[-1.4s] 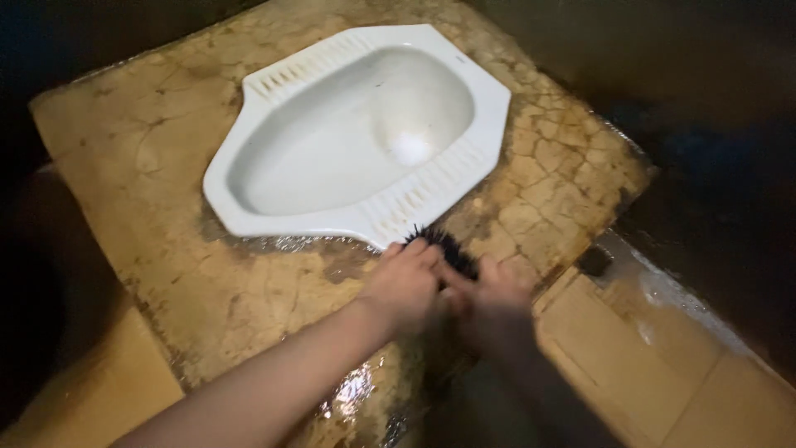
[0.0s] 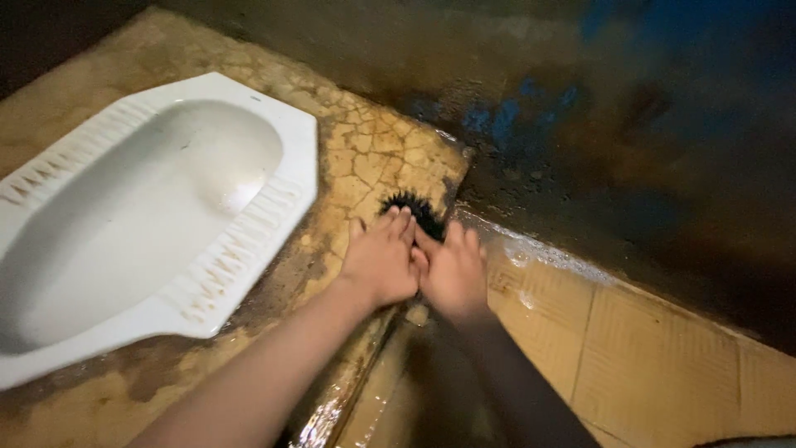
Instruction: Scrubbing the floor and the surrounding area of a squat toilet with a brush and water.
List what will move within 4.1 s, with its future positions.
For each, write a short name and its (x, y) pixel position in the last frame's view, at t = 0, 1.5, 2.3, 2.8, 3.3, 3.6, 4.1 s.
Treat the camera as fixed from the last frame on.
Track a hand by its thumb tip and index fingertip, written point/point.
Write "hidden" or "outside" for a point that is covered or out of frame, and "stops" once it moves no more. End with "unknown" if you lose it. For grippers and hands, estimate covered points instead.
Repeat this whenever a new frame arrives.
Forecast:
black scrub brush: (414, 218) (382, 141) (441, 259) (458, 227) (358, 394) (430, 298) (432, 241)
left hand: (412, 254)/(405, 217) (390, 167)/(376, 152) (448, 311)/(450, 282) (454, 285)/(465, 252) (342, 413)/(369, 388) (429, 356)/(435, 319) (445, 294)/(445, 270)
right hand: (417, 254)/(411, 225) (393, 166)/(381, 155) (444, 268)/(431, 265) (458, 258)/(443, 254) (416, 378)/(404, 365) (436, 323)/(430, 310) (437, 281)/(423, 274)

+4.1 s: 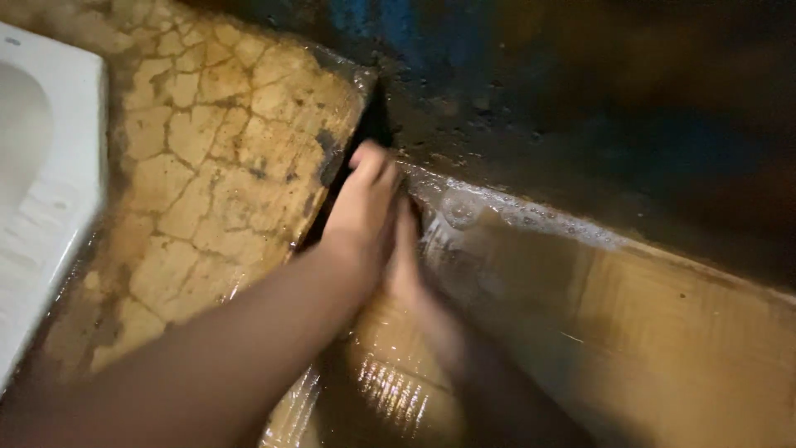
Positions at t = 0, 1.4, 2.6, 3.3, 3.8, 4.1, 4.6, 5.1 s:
black scrub brush: (363, 152) (219, 446) outside outside outside outside stops
left hand: (375, 233)/(379, 195) outside outside outside outside unknown
right hand: (380, 209)/(366, 199) outside outside outside outside unknown

